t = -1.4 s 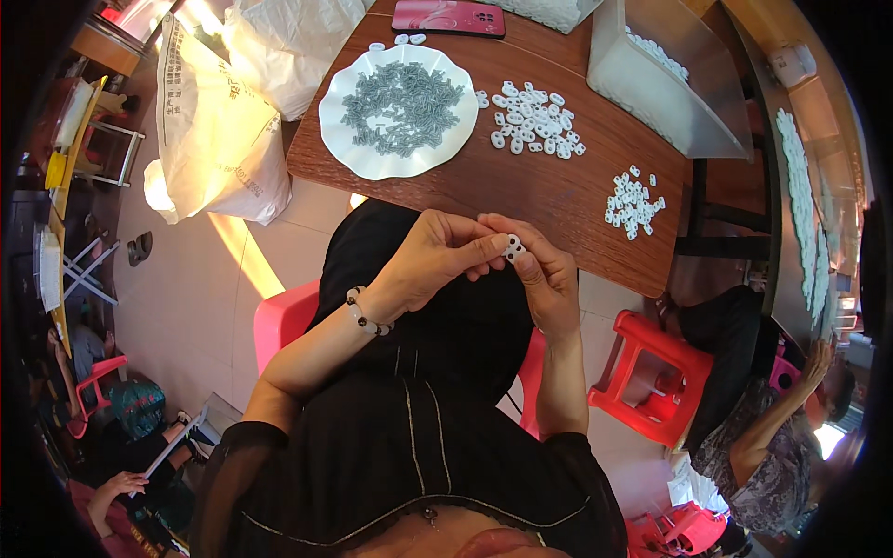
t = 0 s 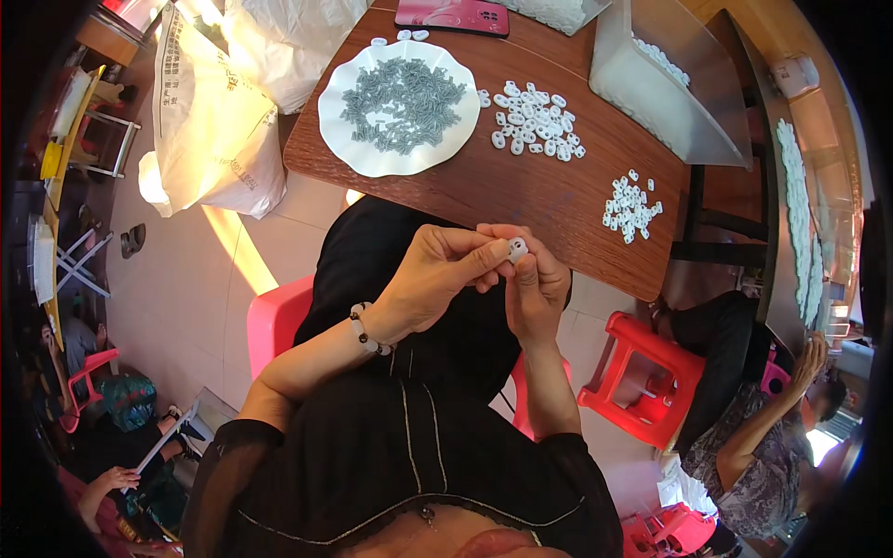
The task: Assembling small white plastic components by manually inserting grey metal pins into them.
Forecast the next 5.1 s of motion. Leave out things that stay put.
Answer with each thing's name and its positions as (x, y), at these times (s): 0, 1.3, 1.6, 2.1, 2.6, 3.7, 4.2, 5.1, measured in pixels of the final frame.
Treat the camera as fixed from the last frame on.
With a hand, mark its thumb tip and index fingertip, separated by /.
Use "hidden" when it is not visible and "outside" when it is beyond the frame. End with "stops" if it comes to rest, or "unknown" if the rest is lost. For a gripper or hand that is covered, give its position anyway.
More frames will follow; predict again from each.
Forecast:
small white plastic component: (516, 250) (526, 234) (523, 232) (715, 86) hidden hidden hidden hidden
left hand: (503, 246)/(514, 256) (516, 229)/(522, 244) (509, 225)/(518, 242) (501, 229)/(511, 246) (485, 230)/(488, 249) (476, 235)/(484, 239) (437, 189)/(458, 191) (463, 186)/(476, 189)
right hand: (528, 257)/(495, 232) (539, 244)/(511, 218) (539, 240)/(508, 213) (710, 85)/(714, 75) (551, 121)/(553, 116) (433, 129)/(437, 124) (426, 126)/(431, 124) (487, 175)/(472, 179)

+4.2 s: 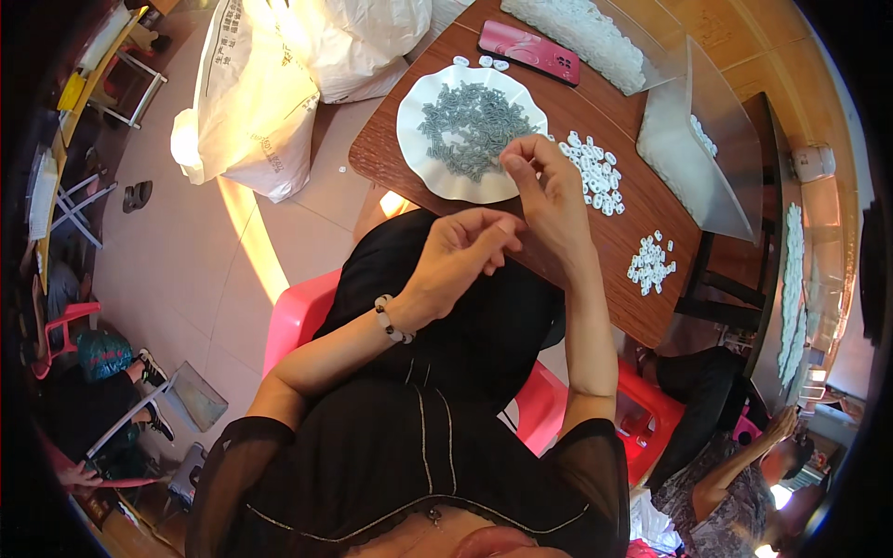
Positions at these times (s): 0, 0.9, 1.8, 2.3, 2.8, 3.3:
small grey metal pin: hidden (540, 224) (540, 246) (537, 252) stops
left hand: (507, 224)/(521, 228) (532, 226)/(539, 230) (535, 247)/(537, 252) (534, 246)/(534, 259) (531, 255)/(533, 261) (530, 257)/(530, 254)
right hand: (506, 161)/(508, 159) (559, 222)/(542, 222) (546, 249)/(541, 247) (547, 256)/(541, 254) (545, 259)/(546, 260) (593, 202)/(595, 195)

